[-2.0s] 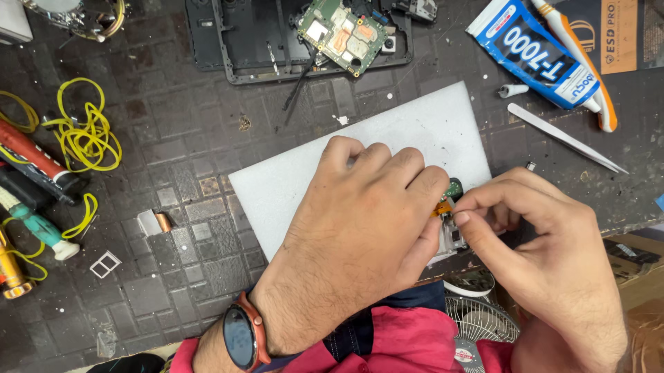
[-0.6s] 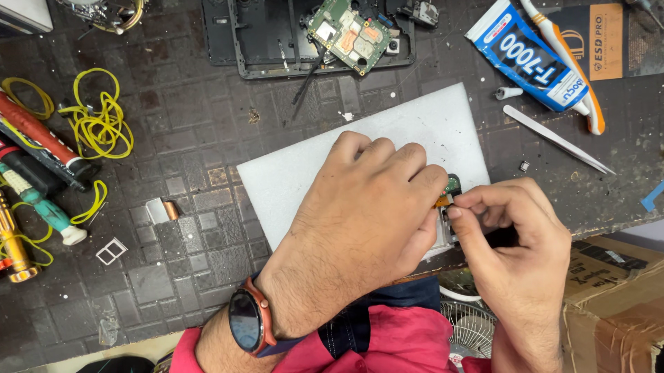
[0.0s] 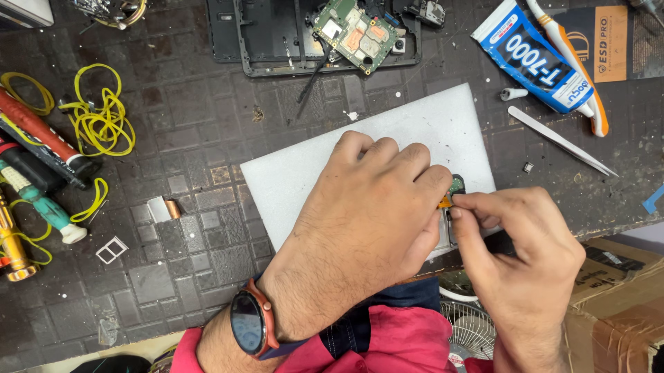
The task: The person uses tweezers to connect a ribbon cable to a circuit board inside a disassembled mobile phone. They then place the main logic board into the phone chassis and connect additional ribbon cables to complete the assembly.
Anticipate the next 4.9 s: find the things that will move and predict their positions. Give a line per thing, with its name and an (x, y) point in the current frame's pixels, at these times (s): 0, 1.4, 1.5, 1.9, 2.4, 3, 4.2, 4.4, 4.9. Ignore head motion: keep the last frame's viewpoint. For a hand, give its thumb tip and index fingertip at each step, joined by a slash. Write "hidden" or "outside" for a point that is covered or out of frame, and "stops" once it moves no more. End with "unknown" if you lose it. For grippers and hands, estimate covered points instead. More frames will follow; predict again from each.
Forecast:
left hand: (427, 217)/(427, 192) (437, 214)/(433, 185) (435, 214)/(430, 185) (435, 213)/(432, 181) (441, 213)/(433, 188) (439, 211)/(430, 185) (440, 210)/(432, 183) (441, 207)/(434, 184) (444, 207)/(434, 188)
right hand: (461, 212)/(467, 195) (469, 232)/(462, 206) (470, 232)/(461, 205) (462, 245)/(453, 209) (460, 250)/(452, 217) (459, 250)/(452, 209) (454, 247)/(455, 204) (459, 235)/(458, 199) (459, 248)/(464, 214)

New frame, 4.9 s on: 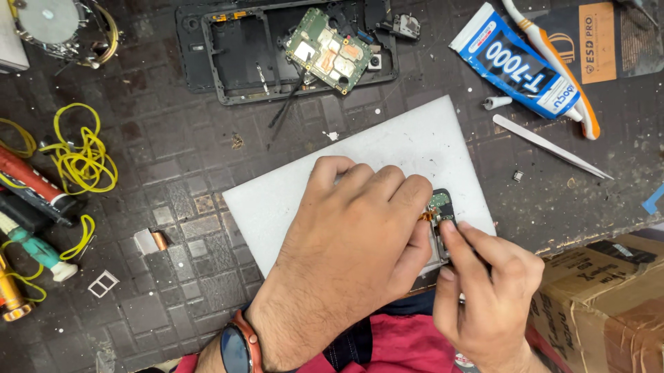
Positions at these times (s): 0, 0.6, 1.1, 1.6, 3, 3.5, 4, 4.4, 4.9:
metal tweezers: (551, 147) (551, 147) (551, 147) (551, 147) (639, 244) (542, 233) (548, 233) (546, 237) (546, 240)
orange ribbon cable: (425, 217) (427, 214) (415, 229) (413, 224) (426, 220) stops
left hand: (422, 227)/(411, 209) (422, 225)/(412, 208) (431, 241)/(418, 221) (421, 240)/(406, 217) (423, 233)/(413, 217) (423, 237)/(410, 218) (423, 235)/(414, 214) (425, 237)/(414, 214) (430, 237)/(416, 210)
right hand: (449, 263)/(449, 229) (451, 260)/(439, 222) (443, 241)/(457, 223) (433, 239)/(443, 229) (626, 255)/(614, 248) (485, 233)/(501, 225) (490, 227)/(510, 221) (485, 231)/(503, 225) (483, 231)/(505, 225)

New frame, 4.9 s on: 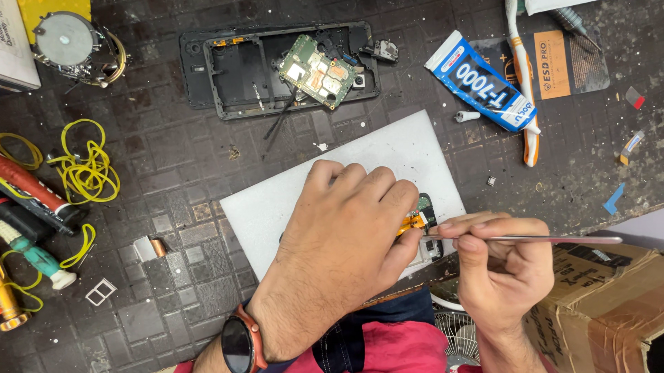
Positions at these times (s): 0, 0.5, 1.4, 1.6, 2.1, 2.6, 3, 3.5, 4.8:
metal tweezers: (523, 238) (524, 251) (520, 263) (532, 265) (500, 299) (491, 306) (484, 310) (511, 294) (460, 218)
orange ribbon cable: (411, 223) (409, 222) (404, 222) (404, 222) (405, 221) (404, 221) (404, 221) (403, 222) (395, 224)
right hand: (466, 231)/(485, 225) (459, 235)/(481, 231) (458, 238)/(478, 236) (466, 252)/(488, 239) (457, 270)/(485, 264) (447, 270)/(471, 267) (441, 267)/(466, 272) (466, 267)/(492, 261) (425, 234)/(439, 216)

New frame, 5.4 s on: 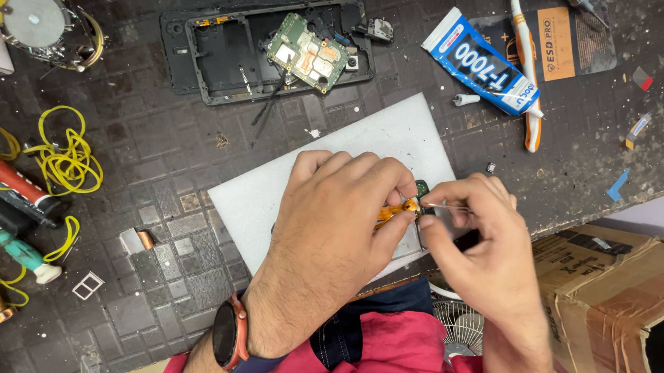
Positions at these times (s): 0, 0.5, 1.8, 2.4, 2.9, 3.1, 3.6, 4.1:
metal tweezers: (459, 208) (462, 207) (520, 202) (518, 202) (519, 209) (524, 214) (519, 236) (527, 233)
orange ribbon cable: (392, 212) (396, 212) (410, 206) (408, 205) (405, 206) (404, 206) stops
left hand: (412, 213)/(406, 197) (412, 215)/(415, 204) stops
right hand: (427, 225)/(431, 205) (422, 223)/(439, 207) (481, 211)/(489, 202) (479, 213)/(487, 203) (475, 213)/(483, 207) (476, 217)/(486, 212) (462, 221)/(472, 221) (467, 219)/(482, 217)

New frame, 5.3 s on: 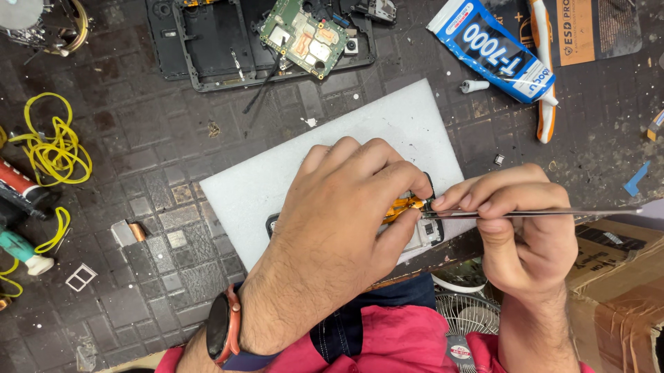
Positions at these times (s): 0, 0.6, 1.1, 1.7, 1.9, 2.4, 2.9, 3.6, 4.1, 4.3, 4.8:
metal tweezers: (533, 212) (534, 231) (534, 214) (528, 235) (530, 228) (536, 213) (537, 221) (542, 225) (535, 200) (534, 196) (533, 189)
right hand: (483, 215)/(493, 205) (479, 219)/(496, 210) (479, 209)/(494, 204) (462, 218)/(473, 211) (467, 214)/(480, 207) (479, 219)/(499, 199) (473, 219)/(495, 208) (489, 221)/(513, 206) (476, 208)/(493, 192) (479, 206)/(494, 189) (479, 202)/(491, 189)

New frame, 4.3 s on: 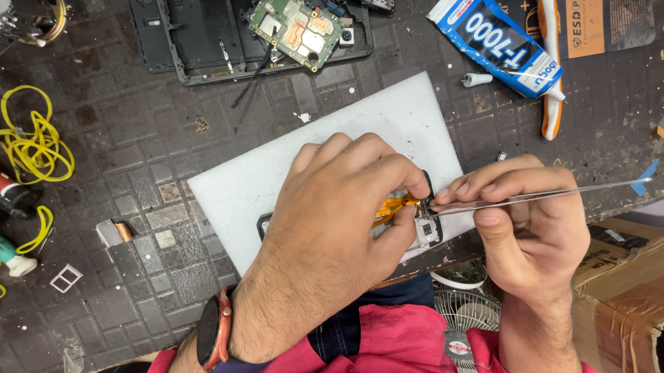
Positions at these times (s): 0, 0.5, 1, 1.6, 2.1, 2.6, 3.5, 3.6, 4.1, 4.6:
metal tweezers: (539, 196) (539, 188) (543, 211) (527, 264) (514, 268) (537, 221) (543, 219) (542, 215) (531, 212) (535, 229)
right hand: (482, 205)/(498, 188) (482, 202)/(495, 188) (486, 216)/(502, 200) (446, 232)/(467, 231) (442, 229)/(458, 229) (485, 217)/(506, 204) (485, 218)/(507, 206) (489, 218)/(512, 205) (475, 215)/(496, 202) (467, 220)/(489, 212)

